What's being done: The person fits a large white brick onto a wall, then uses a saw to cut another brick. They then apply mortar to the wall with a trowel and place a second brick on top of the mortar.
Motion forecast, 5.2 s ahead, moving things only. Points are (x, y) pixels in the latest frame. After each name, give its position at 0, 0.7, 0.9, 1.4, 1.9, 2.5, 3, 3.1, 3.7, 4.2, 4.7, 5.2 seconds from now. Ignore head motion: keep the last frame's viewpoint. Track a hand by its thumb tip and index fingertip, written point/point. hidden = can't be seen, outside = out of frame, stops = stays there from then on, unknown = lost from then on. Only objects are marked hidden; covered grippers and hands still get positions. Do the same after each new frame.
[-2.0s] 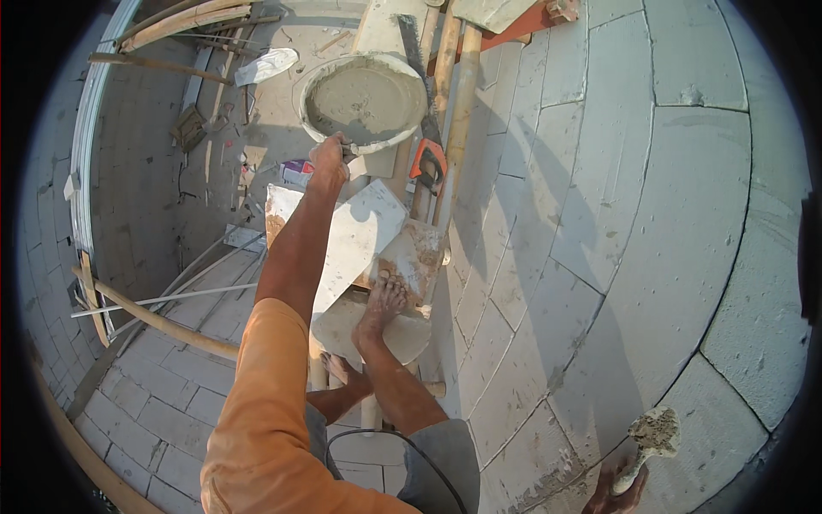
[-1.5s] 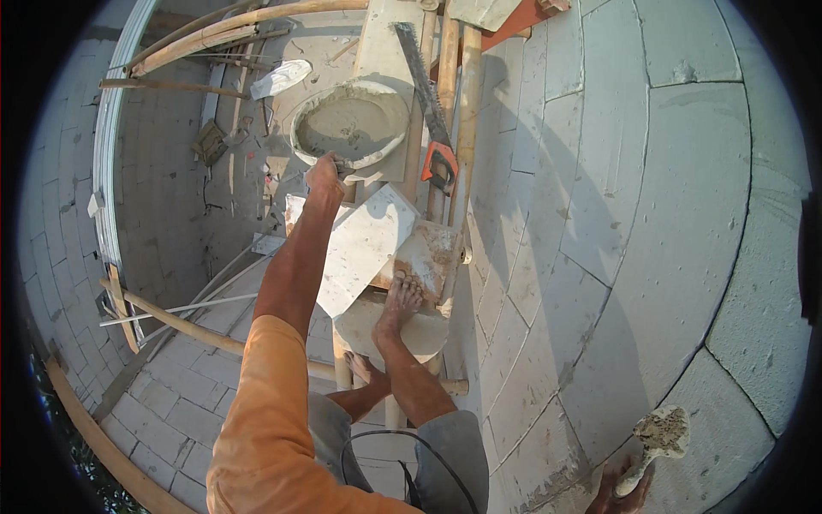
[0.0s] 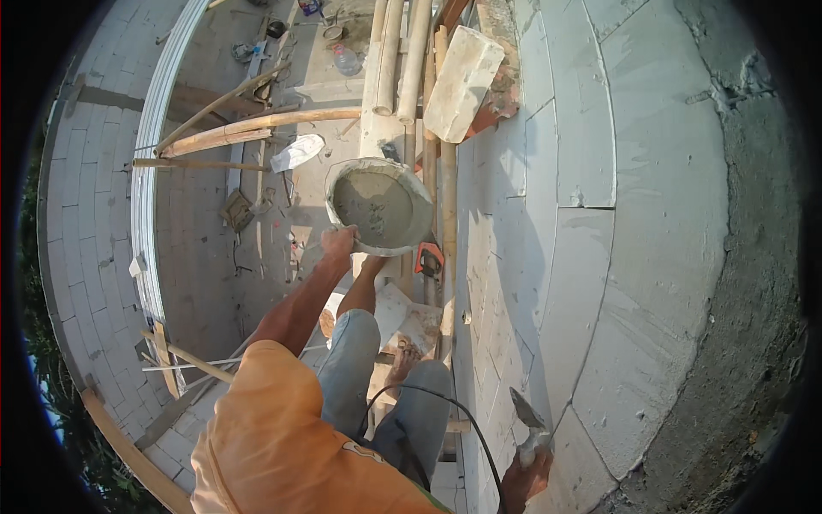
mortar bucket: (379, 207) (451, 188) (444, 186) stops
pointed masonry trowel: (533, 424) (532, 451) (531, 456) (515, 342) (464, 199) (441, 202) (489, 192) (515, 203) hidden hidden hidden hidden
left hand: (356, 233)/(353, 236) (426, 184)/(422, 186) (417, 179)/(413, 179) (414, 178)/(405, 163) (311, 259)/(306, 248) (301, 238)/(296, 225) outside unknown
right hand: (521, 457)/(541, 449) (529, 449)/(549, 445) (532, 455)/(546, 452) (492, 373)/(512, 367) (465, 225)/(473, 217) (451, 234)/(459, 227) (497, 255)/(510, 234) (520, 277)/(537, 249) unknown

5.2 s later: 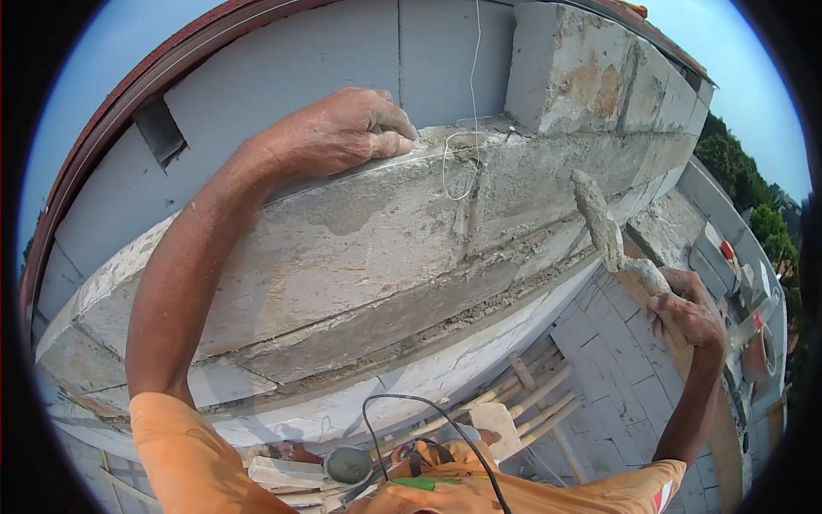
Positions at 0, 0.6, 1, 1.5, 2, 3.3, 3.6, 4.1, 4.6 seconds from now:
pointed masonry trowel: (610, 244) (612, 240) (607, 227) (512, 156) (447, 121) (390, 200) (387, 227) (416, 137) (330, 206)
thin white guide string: (424, 152) (447, 195) (460, 105) (295, 201) (295, 201) (289, 226) (288, 227) (296, 225) (289, 223)
left hand: (409, 144)/(406, 123) (420, 222)/(437, 203) (493, 164)/(479, 136) (235, 232)/(197, 200) (218, 256)/(186, 243) (207, 265)/(198, 270) stops
right hand: (655, 304)/(649, 294) (643, 297)/(639, 289) (641, 292)/(637, 283) (597, 246)/(589, 199) (524, 197)/(519, 147) (462, 291)/(446, 239) (464, 329)/(443, 278) (519, 222)/(490, 160) (445, 307)/(394, 244)

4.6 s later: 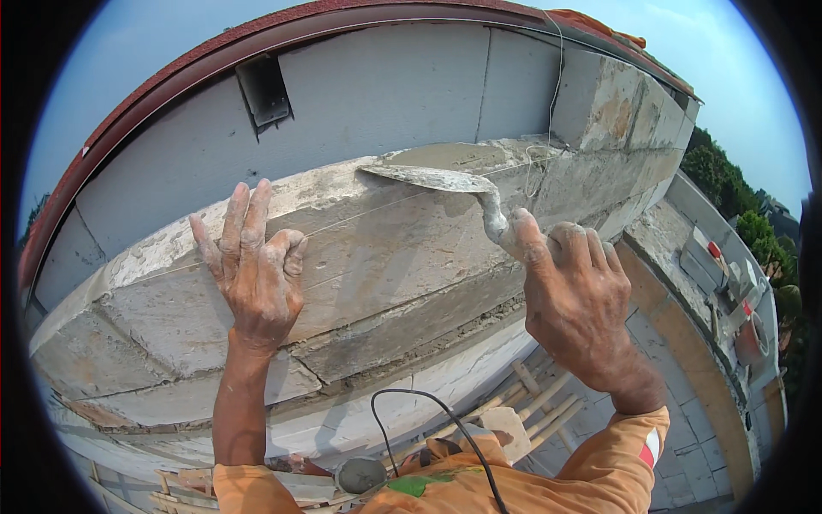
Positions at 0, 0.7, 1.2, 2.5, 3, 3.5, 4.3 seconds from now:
pointed masonry trowel: (462, 188) (532, 150) (555, 204) (515, 193) (459, 361) (380, 421) (366, 465)
thin white guide string: (360, 215) (373, 215) (377, 208) (355, 214) hidden hidden hidden
right hand: (549, 268)/(530, 215) (577, 226)/(572, 181) (593, 286)/(595, 241) (540, 304)/(552, 253) (504, 382)/(492, 367) (415, 411)/(401, 404) (375, 457)/(373, 455)

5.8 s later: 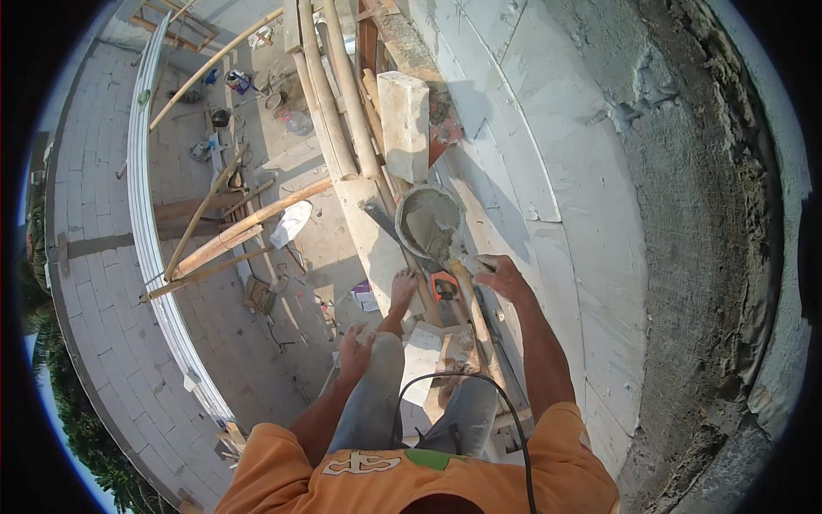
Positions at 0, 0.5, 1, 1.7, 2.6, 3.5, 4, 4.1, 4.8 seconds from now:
pointed masonry trowel: (443, 244) (459, 259) (568, 376) hidden hidden hidden hidden hidden hidden
right hand: (478, 280)/(475, 261) (507, 325)/(504, 287) (570, 441)/(573, 405) unknown

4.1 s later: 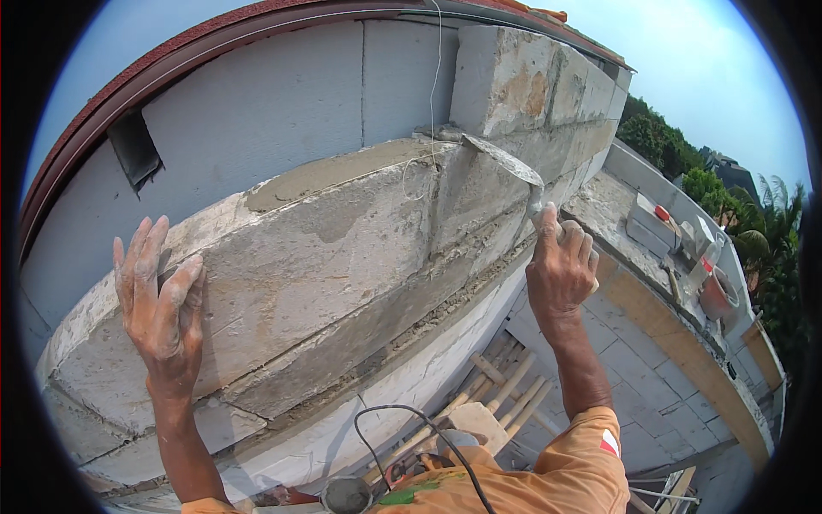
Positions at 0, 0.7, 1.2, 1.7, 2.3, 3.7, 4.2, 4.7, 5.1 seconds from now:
pointed masonry trowel: (520, 171) (485, 112) (449, 137) (445, 148) (423, 201) (420, 303) (563, 386) (579, 398) (559, 411)
right hand: (552, 237)/(552, 206) (551, 175)/(536, 136) (509, 191)/(503, 149) (500, 224)/(495, 174) (467, 292)/(468, 251) (459, 357)/(470, 332) (546, 419)/(555, 411) (563, 424)/(568, 425) (542, 433)/(548, 433)

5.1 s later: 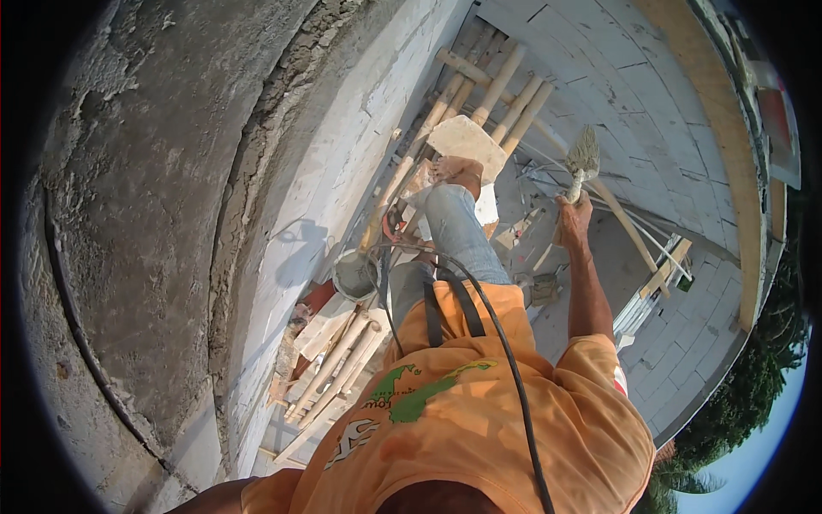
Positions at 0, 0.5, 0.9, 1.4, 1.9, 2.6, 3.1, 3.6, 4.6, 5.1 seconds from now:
pointed masonry trowel: (582, 166) (545, 177) (505, 143) (515, 169) (516, 171) (461, 144) (435, 155) (413, 155) (377, 178) (325, 220)
large white brick: (483, 206) (483, 206) (483, 206) (449, 196) (436, 195) (385, 161) (380, 181) (367, 206) (335, 301) (330, 321)
right hand: (558, 197)/(566, 197) (529, 209)/(534, 206) (497, 173)/(502, 170) (508, 189)/(511, 188) (509, 190)/(512, 189) (447, 156)/(449, 157) (418, 170)/(418, 172) (401, 200)/(402, 187) (414, 191)/(409, 179) (342, 192)/(343, 189)

